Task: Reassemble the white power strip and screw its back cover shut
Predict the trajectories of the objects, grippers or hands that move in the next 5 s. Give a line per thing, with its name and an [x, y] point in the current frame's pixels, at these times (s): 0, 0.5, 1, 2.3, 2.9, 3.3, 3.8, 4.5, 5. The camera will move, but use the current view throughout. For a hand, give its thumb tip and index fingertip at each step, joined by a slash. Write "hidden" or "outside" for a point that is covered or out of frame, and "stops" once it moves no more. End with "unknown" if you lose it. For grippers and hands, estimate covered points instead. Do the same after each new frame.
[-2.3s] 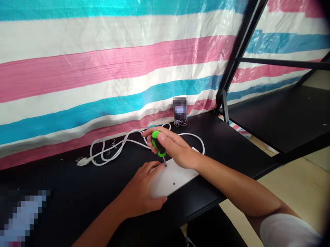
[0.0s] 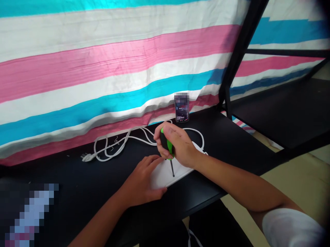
green and black screwdriver: [168, 150] [168, 150] [167, 158] [164, 155] [166, 156] [163, 156] [165, 157] [169, 152] [165, 156]
right hand: [161, 126]/[157, 139] [164, 130]/[155, 144] [165, 137]/[152, 157] [161, 142]/[149, 150] [160, 147]/[157, 144] [159, 144]/[149, 150] [157, 149]/[155, 144] [162, 160]/[159, 150] [154, 160]/[147, 151]

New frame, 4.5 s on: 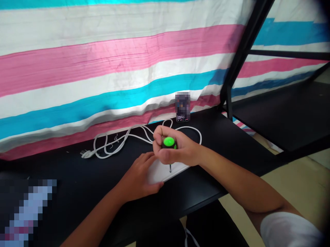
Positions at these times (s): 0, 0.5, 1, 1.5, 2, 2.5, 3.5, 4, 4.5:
green and black screwdriver: [170, 150] [165, 154] [164, 155] [164, 154] [173, 138] [157, 147] [137, 150] stops
white power strip: [173, 166] [173, 165] [173, 166] [173, 166] [175, 163] [181, 165] stops
left hand: [160, 182]/[163, 156] [160, 183]/[162, 157] [160, 183]/[161, 158] [160, 183]/[161, 160] [158, 193]/[160, 154] [172, 195]/[162, 153] [168, 194]/[163, 155] stops
right hand: [162, 158]/[159, 148] [154, 158]/[147, 148] [159, 163]/[152, 152] [152, 164]/[148, 157] [172, 122]/[165, 130] [161, 131]/[156, 136] [118, 154]/[134, 142] [124, 154]/[132, 139] [130, 143]/[132, 136]

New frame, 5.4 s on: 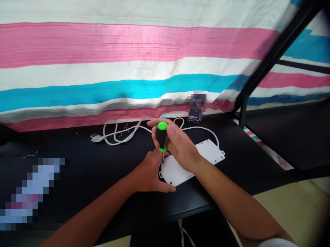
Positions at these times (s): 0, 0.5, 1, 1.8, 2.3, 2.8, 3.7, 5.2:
right hand: [163, 127]/[156, 131] [162, 130]/[155, 130] [160, 134]/[159, 132] [165, 130]/[157, 128] [165, 131]/[156, 131] [167, 130]/[156, 131] [169, 129]/[156, 132] [156, 140]/[155, 136]

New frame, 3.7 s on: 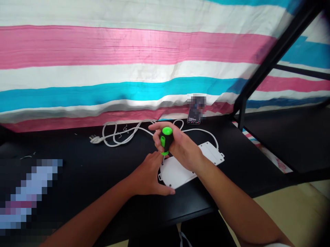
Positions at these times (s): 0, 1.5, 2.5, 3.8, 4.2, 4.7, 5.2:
green and black screwdriver: [166, 145] [163, 145] [176, 148] [170, 160] [170, 160] [175, 155] [176, 152]
left hand: [173, 193]/[170, 157] [174, 193]/[171, 160] [171, 182]/[172, 157] [171, 182]/[168, 170] [171, 182]/[172, 154] [171, 182]/[173, 156] [173, 175]/[171, 164]
right hand: [169, 131]/[156, 134] [156, 142]/[155, 138] [183, 124]/[169, 137] [166, 157]/[161, 151] [165, 161]/[162, 147] [171, 156]/[166, 141] [172, 162]/[165, 146]

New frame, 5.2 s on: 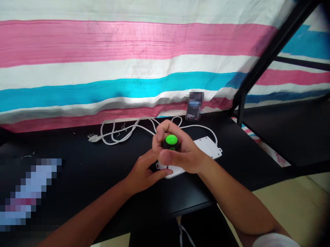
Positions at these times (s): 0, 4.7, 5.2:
green and black screwdriver: [170, 149] [166, 161] [162, 159]
right hand: [165, 159]/[159, 142] [164, 176]/[150, 172] [149, 183]/[145, 164]

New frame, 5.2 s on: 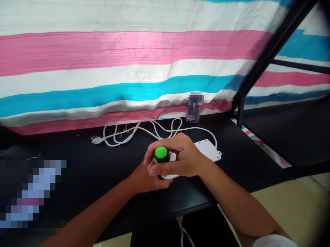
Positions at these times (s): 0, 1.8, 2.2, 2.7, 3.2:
green and black screwdriver: [162, 159] [213, 123] [206, 126] [203, 126] [203, 126]
white power strip: [189, 158] [177, 151] [177, 153] stops
left hand: [169, 179]/[170, 158] [150, 165]/[159, 144] [151, 167]/[160, 145] [150, 168]/[160, 147] [154, 167]/[162, 145]
right hand: [150, 182]/[146, 164] [229, 108]/[219, 114] [213, 111]/[213, 116] [208, 114]/[208, 117] [208, 114]/[209, 116]

